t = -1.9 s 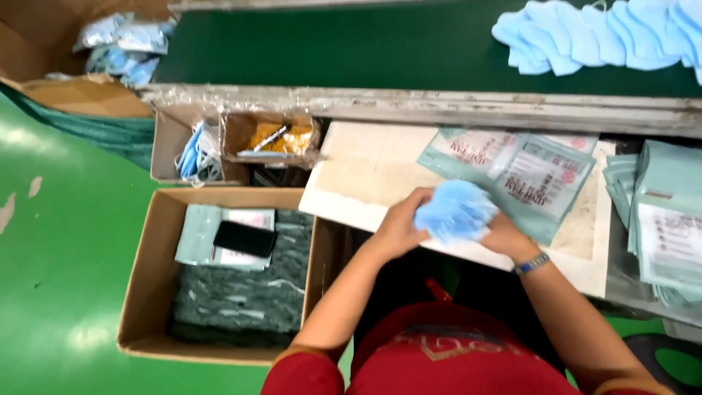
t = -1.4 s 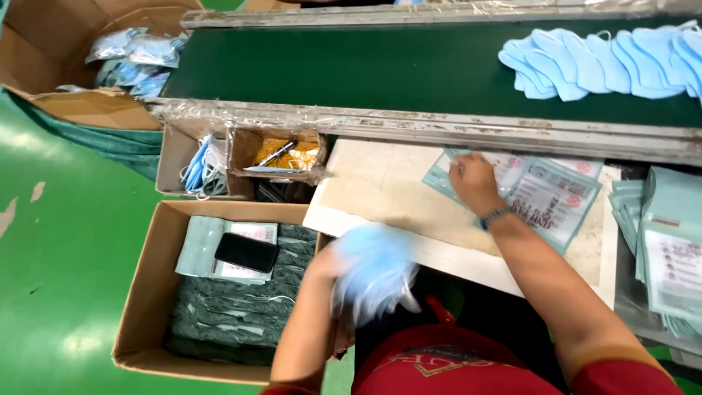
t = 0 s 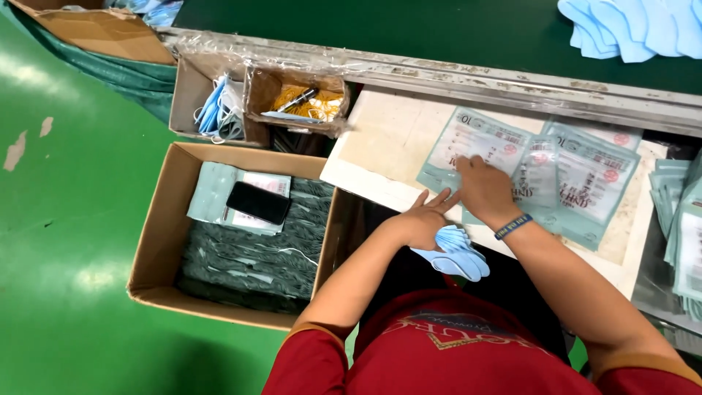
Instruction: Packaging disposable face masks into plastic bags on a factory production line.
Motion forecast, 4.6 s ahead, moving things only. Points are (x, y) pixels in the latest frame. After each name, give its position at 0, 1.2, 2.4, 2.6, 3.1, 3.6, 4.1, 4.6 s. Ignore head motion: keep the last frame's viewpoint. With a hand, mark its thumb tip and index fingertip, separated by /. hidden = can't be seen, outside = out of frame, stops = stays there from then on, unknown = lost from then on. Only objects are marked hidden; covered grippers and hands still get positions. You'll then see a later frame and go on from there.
stack of blue face masks: (455, 255) (452, 188) (454, 185) (478, 165) (492, 185) (506, 263) (502, 269) (536, 255)
printed plastic mask bag: (474, 154) (505, 155) (517, 162) (531, 159) (486, 190) (513, 256) (505, 262) (535, 246)
left hand: (439, 258)/(456, 236) (452, 198)/(452, 183) (438, 198)/(462, 169) (463, 186)/(466, 172) (472, 212)/(485, 203) (493, 226)/(488, 201) (485, 240)/(472, 232) (470, 235)/(452, 225)
right hand: (462, 185)/(462, 171) (481, 193)/(471, 163) (486, 191)/(484, 167) (465, 204)/(478, 165) (476, 240)/(470, 209) (526, 231)/(526, 219) (559, 239)/(551, 226) (577, 199)/(569, 197)

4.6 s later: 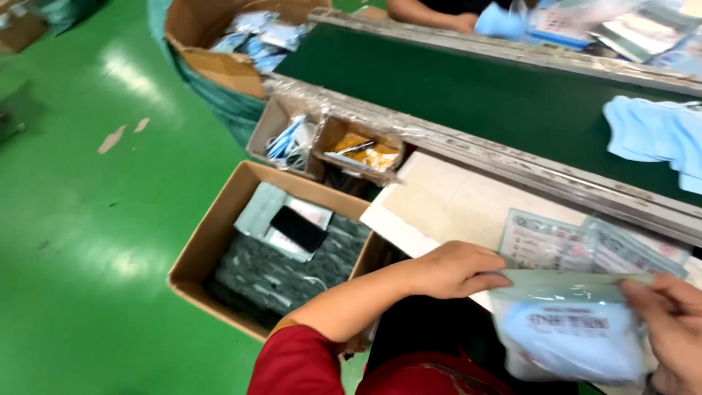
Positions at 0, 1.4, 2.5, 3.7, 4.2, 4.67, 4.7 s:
stack of blue face masks: (568, 340) (240, 41) (240, 41) hidden hidden hidden hidden
printed plastic mask bag: (568, 327) (244, 37) (244, 37) hidden hidden hidden hidden
stack of blue face masks: (638, 128) outside (535, 250) (531, 307) (581, 287) (450, 270) (459, 258)
printed plastic mask bag: (540, 244) (540, 244) (540, 244) (540, 244) (540, 244) (517, 232) (519, 230)
left hand: (503, 294)/(486, 281) (685, 147)/(656, 114) (500, 264)/(503, 228) (508, 301)/(519, 258) (519, 312)/(526, 264) (442, 273)/(451, 253) (431, 264)/(437, 246)
right hand: (619, 289)/(610, 285) (692, 165)/outside (530, 279)/(542, 243) (535, 304)/(534, 277) (544, 314)/(539, 285) (496, 279)/(492, 265) (495, 278)/(493, 266)

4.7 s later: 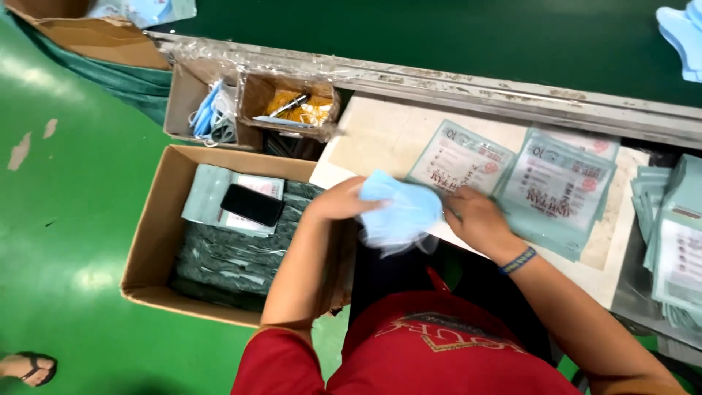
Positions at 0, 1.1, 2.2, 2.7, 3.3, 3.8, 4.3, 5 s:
stack of blue face masks: (397, 211) (450, 250) hidden hidden (462, 264) (434, 227) outside outside
printed plastic mask bag: (461, 165) (455, 160) hidden hidden (469, 256) (435, 221) outside outside
left hand: (383, 218)/(386, 198) (429, 251)/(441, 230) unknown
right hand: (448, 216)/(445, 204) (449, 177)/(432, 168) unknown

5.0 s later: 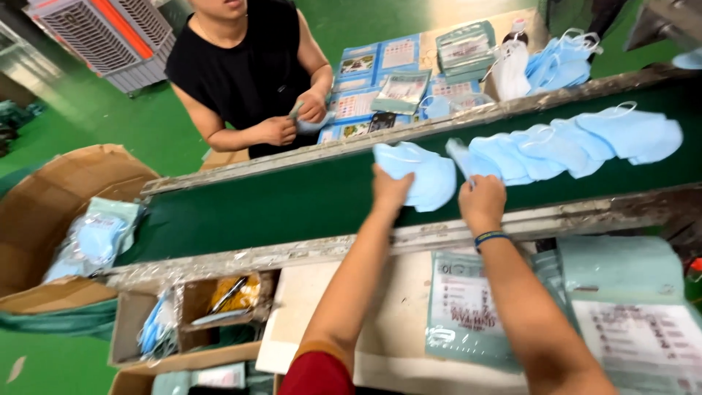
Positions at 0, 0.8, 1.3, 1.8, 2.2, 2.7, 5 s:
stack of blue face masks: (417, 176) (372, 318) (366, 349) (373, 363) (389, 369) (357, 351) outside
printed plastic mask bag: (466, 307) (466, 307) (466, 307) (466, 307) (466, 307) (466, 303) outside
left hand: (412, 174)/(387, 164) (378, 335)/(369, 303) (379, 364)/(358, 316) (375, 364)/(369, 338) (374, 389)/(362, 342) (352, 358)/(344, 332) unknown
right hand: (467, 182)/(471, 182) (403, 339)/(402, 283) (374, 358)/(369, 325) (380, 369)/(377, 335) (388, 382)/(380, 352) (479, 349)/(470, 332) outside

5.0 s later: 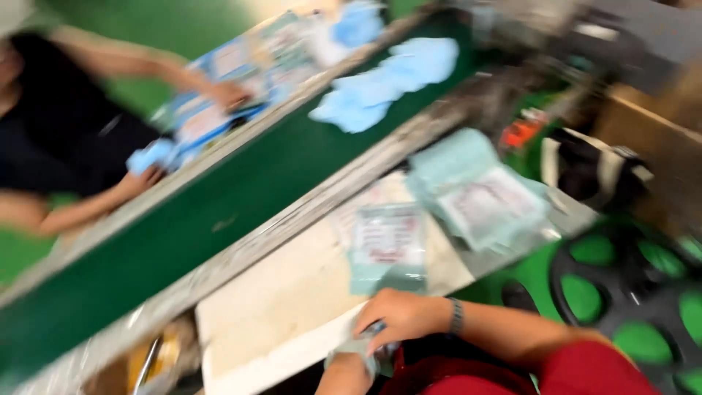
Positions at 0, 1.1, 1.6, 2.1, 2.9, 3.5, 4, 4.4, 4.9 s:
stack of blue face masks: (373, 335) (362, 345) (380, 337) outside outside hidden hidden hidden hidden
printed plastic mask bag: (356, 351) (352, 337) (379, 318) outside outside hidden hidden hidden hidden
stack of blue face masks: (353, 101) (353, 101) (353, 101) (353, 101) (353, 101) (296, 144) (241, 184) (263, 216) (284, 308)
printed plastic mask bag: (387, 248) (387, 248) (387, 248) (379, 252) (360, 260) stops
right hand: (372, 353)/(358, 334) (376, 315)/(372, 309) (424, 243)/(418, 237) unknown

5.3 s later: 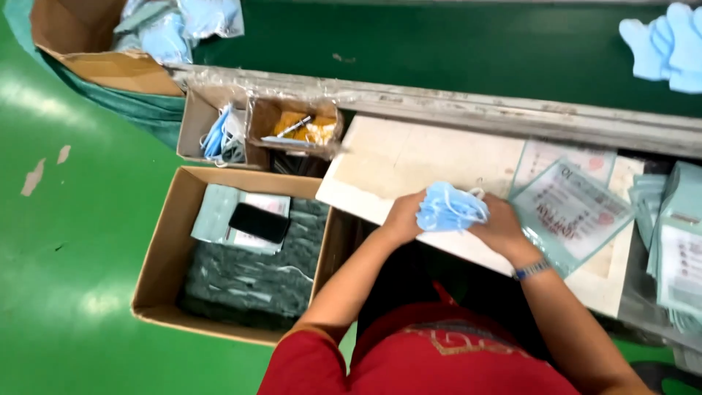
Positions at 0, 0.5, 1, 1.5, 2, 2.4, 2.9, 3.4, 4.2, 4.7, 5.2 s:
stack of blue face masks: (450, 208) (449, 215) (464, 215) (443, 208) (445, 206) (441, 219) (451, 194) (453, 241) (509, 304) (505, 268) (478, 226)
printed plastic mask bag: (570, 214) (570, 214) (570, 214) (570, 214) (570, 214) (570, 214) (570, 214) (570, 214) (564, 218) (550, 214) (556, 226)
single blue face mask: (285, 142) (285, 142) (282, 137) (371, 168) (445, 201) hidden hidden hidden hidden hidden hidden
left hand: (441, 223)/(440, 194) (443, 227)/(442, 190) (265, 140)/(267, 133) (353, 172)/(350, 157) (432, 212)/(418, 189) (433, 224)/(438, 189) (442, 205)/(439, 189) (426, 249)/(427, 220) (489, 304)/(501, 291) (483, 270)/(501, 253) (478, 225)/(485, 211)
right hand: (462, 227)/(467, 206) (461, 221)/(463, 205) (474, 217)/(471, 197) (453, 215)/(449, 200) (456, 219)/(455, 207) (452, 224)/(457, 199) (462, 215)/(464, 194) (487, 259)/(485, 240) (553, 251)/(557, 237) (534, 230)/(525, 221) (499, 230)/(508, 205)

